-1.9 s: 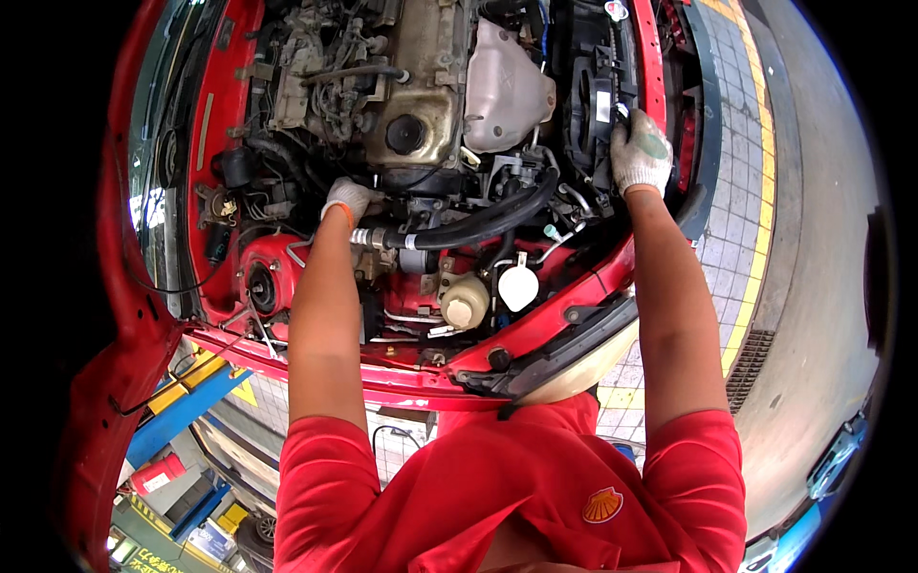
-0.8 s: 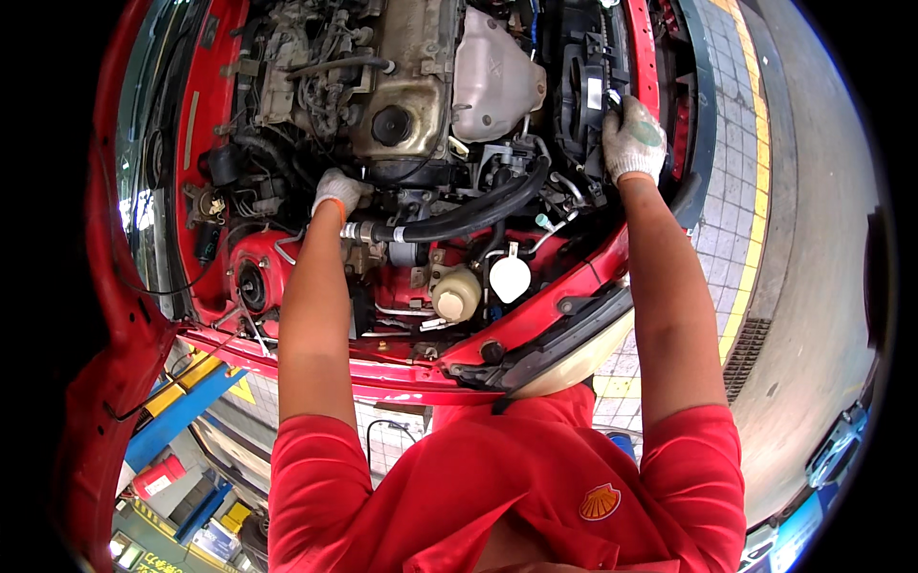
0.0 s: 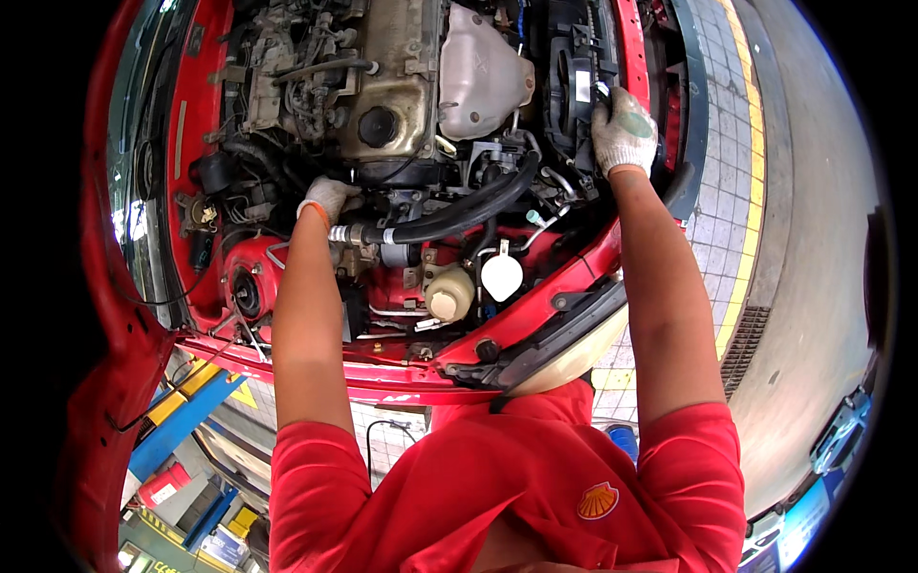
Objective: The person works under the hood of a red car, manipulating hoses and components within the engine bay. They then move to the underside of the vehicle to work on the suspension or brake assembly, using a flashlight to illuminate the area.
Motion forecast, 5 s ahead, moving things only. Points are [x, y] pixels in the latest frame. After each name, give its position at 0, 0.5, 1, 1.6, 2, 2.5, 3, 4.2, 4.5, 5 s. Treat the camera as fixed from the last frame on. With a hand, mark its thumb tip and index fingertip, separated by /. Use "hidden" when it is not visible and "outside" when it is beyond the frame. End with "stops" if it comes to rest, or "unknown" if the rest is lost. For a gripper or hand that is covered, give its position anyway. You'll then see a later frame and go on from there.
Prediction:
left hand: [358, 198]/[358, 194] [365, 200]/[356, 200] [380, 196]/[368, 195] [385, 204]/[376, 199] [382, 188]/[379, 190] [382, 200]/[372, 193] [382, 204]/[368, 196] [356, 227]/[340, 211] [387, 207]/[377, 198] [370, 206]/[357, 194]
right hand: [606, 107]/[615, 104] [606, 105]/[616, 98] [604, 106]/[614, 97] [601, 109]/[609, 101] [613, 110]/[620, 103] [603, 110]/[610, 99] [604, 113]/[612, 101] [572, 111]/[580, 98] [602, 116]/[612, 107] [589, 113]/[598, 105]

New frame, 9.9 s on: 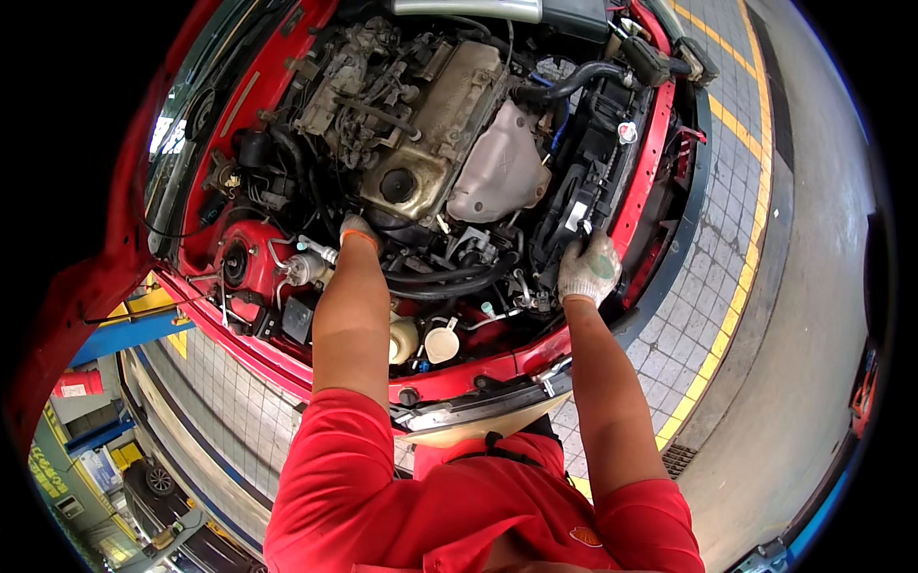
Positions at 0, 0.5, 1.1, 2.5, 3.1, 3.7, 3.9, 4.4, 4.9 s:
left hand: [378, 238]/[372, 227] [365, 236]/[359, 225] [358, 226]/[365, 221] stops

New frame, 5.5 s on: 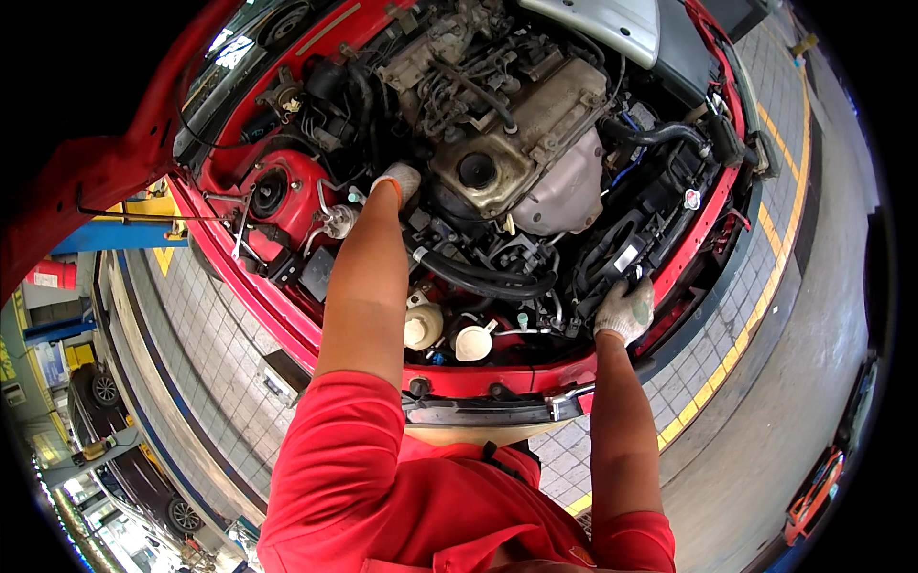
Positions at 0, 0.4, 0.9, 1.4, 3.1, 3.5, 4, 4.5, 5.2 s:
black plastic timing belt cover: [453, 211] [453, 211] [453, 211] [453, 211] [453, 211] [448, 210] [449, 221] [409, 198] [310, 195]
left hand: [394, 196]/[403, 190] [385, 181]/[387, 181] [267, 121]/[268, 112] [225, 92]/[224, 85] [438, 169]/[435, 162] [435, 162]/[437, 163] [422, 207]/[428, 198] [370, 163]/[393, 145] [269, 189]/[274, 167]
right hand: [627, 282]/[645, 277] [615, 275]/[631, 269] [631, 279]/[647, 274] [636, 286]/[652, 283] [637, 282]/[652, 281] [641, 281]/[657, 281] [639, 281]/[654, 280] [642, 283]/[658, 282] [650, 279]/[671, 278]

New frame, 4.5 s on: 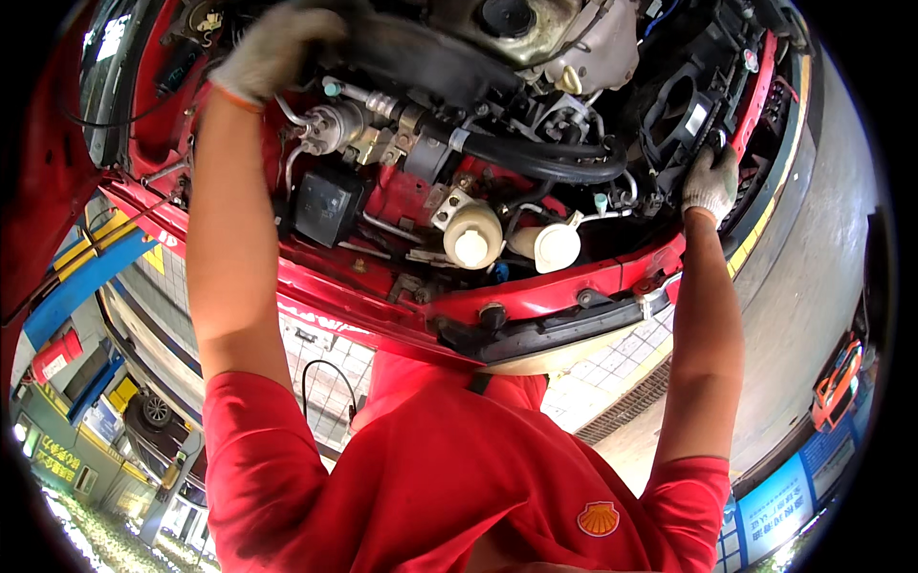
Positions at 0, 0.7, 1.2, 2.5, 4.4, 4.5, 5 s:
black plastic timing belt cover: [419, 60] [263, 94] [245, 75] [265, 46] hidden hidden outside
left hand: [333, 43]/[360, 11] [197, 137]/[191, 105] [188, 168]/[188, 125] [214, 148]/[216, 121] unknown
right hand: [709, 145]/[722, 144] [717, 140]/[733, 139] [718, 152]/[732, 148] [710, 151]/[721, 144] [728, 122]/[744, 116] [723, 127]/[740, 123] [706, 141]/[719, 136]

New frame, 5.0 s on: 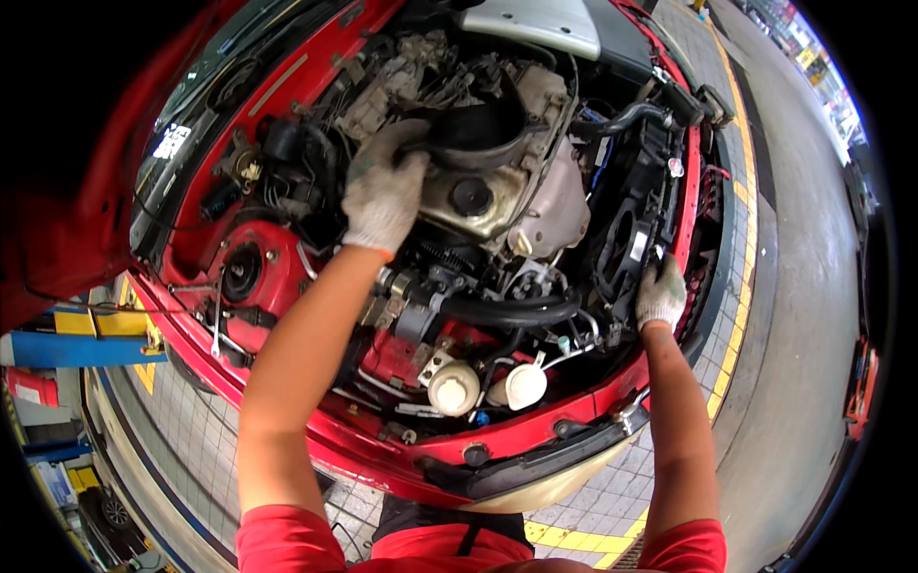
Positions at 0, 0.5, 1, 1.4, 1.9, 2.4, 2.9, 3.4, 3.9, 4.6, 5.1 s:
black plastic timing belt cover: [470, 126] [503, 103] stops
small metal socket wrench: [377, 434] [377, 434] [288, 411] [232, 391] [181, 368] hidden hidden hidden hidden hidden hidden
black flashlight: [283, 349] [283, 349] [283, 349] [283, 349] [283, 349] [283, 349] [283, 349] [263, 365] [242, 381] [212, 381] [212, 429]
silver combination wrench: [218, 312] [218, 312] [218, 312] [218, 312] [218, 312] [218, 312] [218, 312] [218, 312] [218, 312] [218, 312] [286, 319]
left hand: [422, 154]/[419, 129] [469, 137]/[457, 107] [412, 543]/[404, 521] [462, 539]/[437, 501] [196, 403]/[186, 388] [173, 214]/[167, 209] [176, 209]/[171, 194] [165, 292]/[146, 271] [205, 317]/[199, 289] [242, 292]/[243, 277] [284, 319]/[280, 296]
right hand: [657, 265]/[669, 256] [654, 266]/[663, 263] [650, 256]/[658, 246] [466, 474]/[458, 455] [395, 440]/[393, 419] [412, 466]/[415, 451] [341, 452]/[348, 423] [282, 354]/[279, 338] [248, 409]/[243, 352] [230, 397]/[204, 372] [228, 444]/[202, 423]

